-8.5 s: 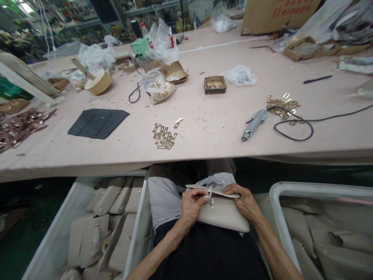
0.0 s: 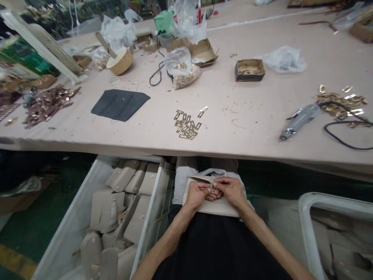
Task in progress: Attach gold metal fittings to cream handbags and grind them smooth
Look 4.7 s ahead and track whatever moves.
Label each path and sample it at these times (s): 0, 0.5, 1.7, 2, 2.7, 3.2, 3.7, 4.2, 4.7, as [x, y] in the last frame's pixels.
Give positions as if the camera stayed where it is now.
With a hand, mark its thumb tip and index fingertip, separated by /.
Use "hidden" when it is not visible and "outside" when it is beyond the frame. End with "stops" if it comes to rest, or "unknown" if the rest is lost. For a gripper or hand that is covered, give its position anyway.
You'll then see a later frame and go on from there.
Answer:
gold clasp front plate: [213, 187] [212, 189] [214, 183] [215, 182] [214, 181] [212, 179] [213, 179] [208, 182] [208, 181]
left hand: [215, 190]/[216, 189] [215, 189]/[214, 191] [212, 185]/[212, 185] [216, 182]/[215, 182] [219, 178]/[217, 182] [217, 180]/[215, 186] [217, 181]/[218, 187] [212, 181]/[213, 189] [212, 182]/[213, 189]
right hand: [213, 183]/[213, 183] [212, 184]/[212, 186] [217, 189]/[212, 187] [218, 177]/[220, 186] [218, 179]/[216, 181] [214, 177]/[217, 184] [214, 174]/[216, 181] [210, 181]/[210, 182] [207, 177]/[212, 184]

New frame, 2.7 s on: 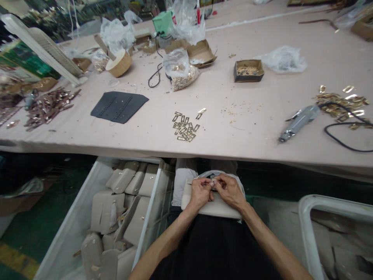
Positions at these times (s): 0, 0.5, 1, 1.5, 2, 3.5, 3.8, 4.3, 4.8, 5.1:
cream handbag: [213, 202] [213, 202] [209, 204] [207, 203] [207, 203] [208, 204] [209, 204] [207, 205] stops
gold clasp front plate: [212, 184] [211, 182] [211, 182] [206, 184] [206, 183] [209, 188] [208, 188] [207, 188] stops
left hand: [217, 181]/[215, 185] [216, 183]/[213, 189] [215, 184]/[216, 190] [210, 184]/[211, 191] [210, 184]/[211, 192] [215, 188]/[213, 188] [213, 187]/[211, 189] [210, 186]/[208, 189] stops
right hand: [216, 182]/[214, 184] [212, 180]/[216, 187] [212, 177]/[215, 184] [208, 183]/[209, 185] [205, 180]/[210, 187] [209, 180]/[212, 187] [208, 181]/[212, 188] [202, 164]/[200, 164] [190, 136]/[189, 133] [195, 135]/[191, 133]

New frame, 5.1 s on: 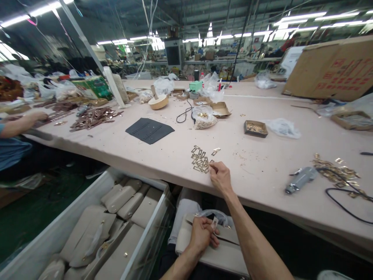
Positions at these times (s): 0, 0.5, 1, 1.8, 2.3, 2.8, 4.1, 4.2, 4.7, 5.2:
gold rectangular backing plate: [211, 163] [214, 176] [215, 175] [216, 207] [216, 218] [216, 217] [215, 220] stops
left hand: [219, 221]/[215, 225] [220, 220]/[220, 225] [221, 222]/[220, 224] [219, 221]/[220, 223] [220, 220]/[222, 222] [219, 219]/[221, 217] stops
right hand: [213, 167]/[209, 165] [217, 179]/[216, 176] [216, 178]/[216, 176] [215, 208]/[216, 208] [218, 212]/[216, 215] [219, 213]/[216, 212] [218, 215]/[215, 214] [218, 215]/[215, 215] stops

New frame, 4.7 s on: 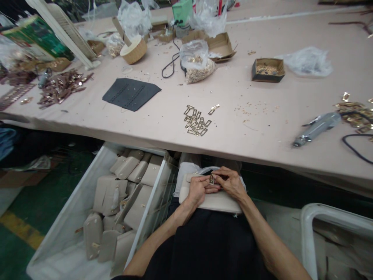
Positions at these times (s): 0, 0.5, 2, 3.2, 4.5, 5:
left hand: [212, 181]/[215, 177] [216, 180]/[217, 178] [217, 183]/[220, 178] [216, 184]/[222, 179] [217, 181]/[221, 177] [220, 182]/[220, 181]
right hand: [214, 176]/[211, 174] [215, 177]/[212, 175] [219, 177]/[215, 175] stops

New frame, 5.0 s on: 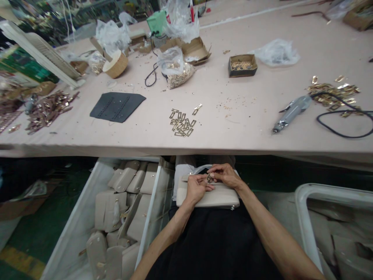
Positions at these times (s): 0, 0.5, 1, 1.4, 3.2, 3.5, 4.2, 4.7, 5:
cream handbag: [208, 192] [205, 192] [202, 192] [203, 190] hidden hidden hidden [200, 181] [200, 181]
right hand: [211, 175]/[209, 173] [206, 173]/[207, 176] [228, 150]/[229, 149] [232, 128]/[230, 124] [214, 131]/[222, 117] [220, 127]/[227, 114] [213, 123]/[219, 110] [214, 119]/[223, 107] [203, 127]/[211, 113]

